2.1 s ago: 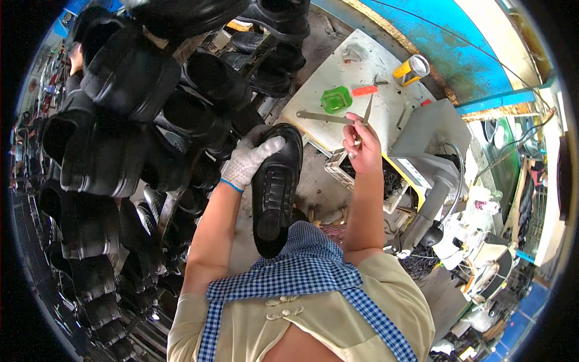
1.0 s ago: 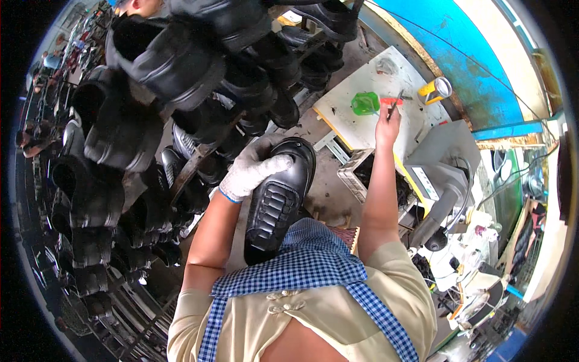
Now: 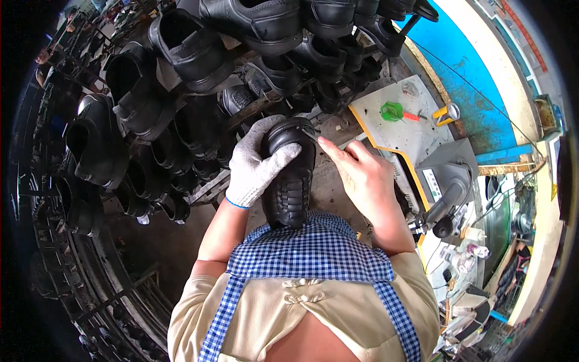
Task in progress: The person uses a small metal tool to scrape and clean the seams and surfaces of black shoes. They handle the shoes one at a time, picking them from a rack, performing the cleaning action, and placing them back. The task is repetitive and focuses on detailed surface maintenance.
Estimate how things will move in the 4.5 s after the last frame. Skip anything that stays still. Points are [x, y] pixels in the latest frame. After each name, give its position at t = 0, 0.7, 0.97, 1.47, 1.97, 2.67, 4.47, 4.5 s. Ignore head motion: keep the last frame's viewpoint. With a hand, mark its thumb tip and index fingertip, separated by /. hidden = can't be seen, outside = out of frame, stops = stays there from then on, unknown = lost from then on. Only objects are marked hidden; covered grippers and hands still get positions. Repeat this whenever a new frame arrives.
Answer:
small metal scissors: [315, 138] [309, 139] [320, 127] [317, 145] [314, 139] [315, 143] [306, 137] [306, 137]
left hand: [297, 149]/[281, 122] [294, 153]/[279, 123] [306, 161]/[289, 127] [301, 155]/[285, 125] [299, 153]/[283, 124] [301, 153]/[283, 124] [292, 146]/[276, 123] [292, 146]/[276, 122]
right hand: [339, 160]/[322, 141] [327, 159]/[315, 137] [328, 152]/[322, 128] [338, 168]/[325, 148] [327, 163]/[320, 140] [335, 166]/[323, 146] [308, 155]/[307, 136] [307, 155]/[307, 137]

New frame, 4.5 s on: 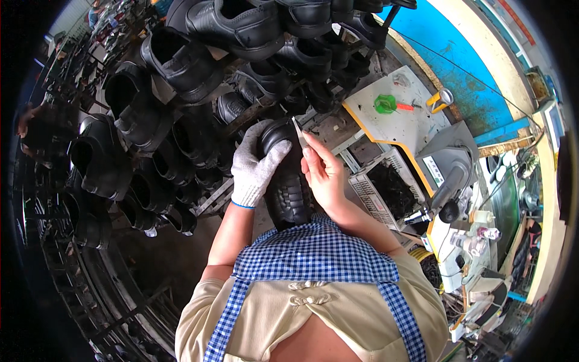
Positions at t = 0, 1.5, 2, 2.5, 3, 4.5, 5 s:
small metal scissors: [300, 135] [354, 179] [421, 168] [455, 156] hidden [348, 154] [354, 132]
black leather shoe: [286, 176] [284, 147] [344, 146] [412, 100] [361, 38] [351, 35] [351, 35]
left hand: [287, 145]/[270, 125] [218, 112]/[242, 96] [268, 124]/[279, 117] [309, 159]/[305, 147] [302, 173]/[302, 166] [308, 158]/[315, 148] [299, 167]/[308, 148]
right hand: [303, 153]/[301, 135] [350, 204]/[364, 153] [389, 192]/[395, 152] [431, 150]/[441, 137] [353, 54]/[368, 52] [326, 164]/[327, 141] [328, 146]/[331, 144]

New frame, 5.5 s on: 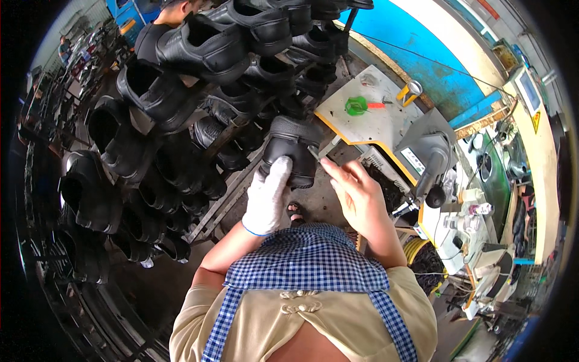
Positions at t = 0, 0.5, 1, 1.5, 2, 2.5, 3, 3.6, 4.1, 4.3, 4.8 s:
small metal scissors: [317, 157] [320, 147] [312, 134] [354, 143] [355, 164] [337, 171] [313, 182] [314, 170] [314, 172] [313, 177] [321, 170]
black leather shoe: [291, 151] [289, 143] [282, 150] [318, 160] [305, 165] [265, 170] [277, 210] [290, 197] [299, 198] [298, 200] [303, 198]
left hand: [281, 160]/[292, 148] [307, 160]/[300, 142] [312, 164]/[303, 145] [311, 176]/[314, 162] [326, 231]/[336, 209] [261, 153]/[235, 119] [299, 193]/[290, 150] [301, 190]/[292, 148] [307, 195]/[294, 158] [304, 198]/[292, 157] [306, 193]/[296, 158]
right hand: [335, 182]/[324, 160] [333, 184]/[327, 152] [320, 168]/[318, 140] [334, 151]/[340, 124] [349, 193]/[341, 172] [330, 178]/[327, 177] [322, 176]/[313, 167] [333, 185]/[316, 161] [339, 187]/[321, 175] [338, 190]/[322, 178] [349, 181]/[331, 171]

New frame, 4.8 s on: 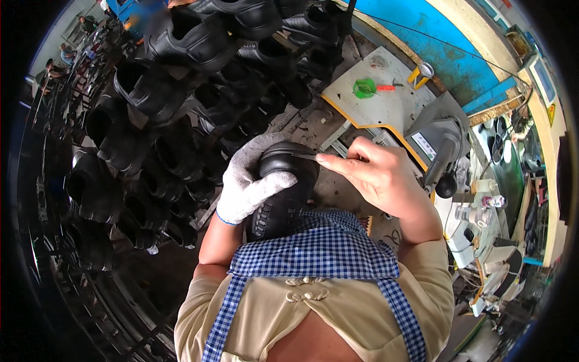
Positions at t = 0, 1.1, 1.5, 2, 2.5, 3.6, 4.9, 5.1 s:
small metal scissors: [311, 157] [338, 121] [342, 107] [346, 94] [349, 83] [388, 136] [366, 139] [388, 132]
black leather shoe: [282, 188] [302, 154] [317, 109] [311, 49] [297, 39] stops
black leather shoe: hidden hidden hidden [281, 58] [314, 63] [327, 136] [340, 143] [348, 157]
left hand: [294, 182]/[286, 144] [310, 146]/[301, 117] [287, 54]/[288, 56] [295, 72]/[278, 49] [319, 70]/[312, 69] [329, 144]/[333, 128] [341, 148]/[349, 139] [345, 158]/[353, 146]
right hand: [344, 169]/[321, 158] [349, 142]/[344, 119] [344, 163]/[327, 154] [327, 45]/[316, 59] [319, 107]/[337, 69] [360, 158]/[366, 157] [385, 165]/[375, 144] [387, 141]/[390, 120]

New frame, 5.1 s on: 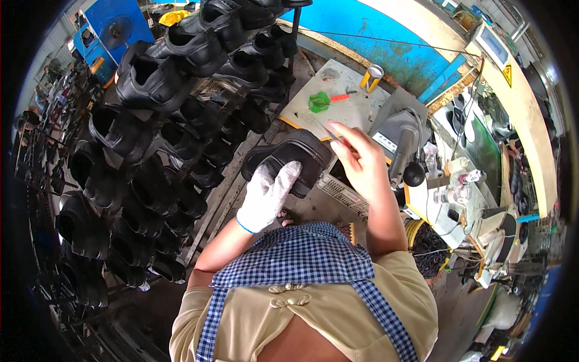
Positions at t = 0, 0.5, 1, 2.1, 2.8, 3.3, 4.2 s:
small metal scissors: [332, 135] [323, 137] [315, 139] [278, 183] [269, 137] [265, 119] hidden
black leather shoe: [289, 163] [257, 139] [202, 190] [224, 199] [253, 117] [221, 88] [221, 88]
black leather shoe: hidden hidden hidden hidden [204, 113] [206, 123] [261, 141]
left hand: [296, 167]/[303, 155] [305, 220]/[313, 190] [249, 172]/[237, 130] [273, 201]/[271, 168] [214, 110]/[190, 96] [223, 116]/[210, 120] [303, 221]/[303, 205]
right hand: [333, 144]/[330, 124] [326, 175]/[306, 174] [301, 159]/[300, 149] [291, 178]/[291, 169] [297, 146]/[278, 154] [254, 119]/[251, 115] [318, 165]/[292, 167]

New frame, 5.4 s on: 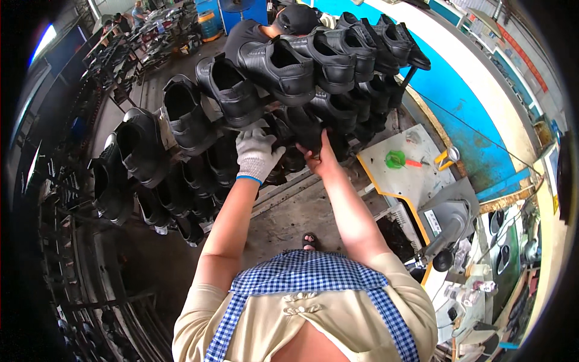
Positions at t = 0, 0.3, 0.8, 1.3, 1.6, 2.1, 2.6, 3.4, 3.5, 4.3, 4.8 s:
small metal scissors: hidden [325, 185] [363, 204] [375, 194] [351, 184] [343, 182] [339, 175] [335, 173] [335, 173] [345, 158] [342, 180]
black leather shoe: [264, 136] [292, 161] [321, 190] [330, 189] [316, 175] [307, 172] [300, 171] [298, 170] [298, 170] [303, 181] [305, 174]
left hand: [282, 148]/[271, 138] [296, 158]/[292, 158] [320, 183]/[328, 179] [297, 174]/[326, 178] [320, 182]/[331, 170] [321, 183]/[324, 170] [316, 177]/[317, 166] [314, 176]/[313, 164] [314, 176]/[313, 165] [328, 190]/[330, 177] [321, 180]/[324, 171]
right hand: [325, 133]/[306, 141] [310, 188]/[321, 155] [340, 202]/[345, 182] [346, 195]/[360, 190] [357, 212]/[356, 190] [349, 216]/[348, 190] [345, 210]/[344, 183] [341, 209]/[340, 180] [341, 208]/[340, 179] [346, 190]/[349, 166] [346, 212]/[347, 188]

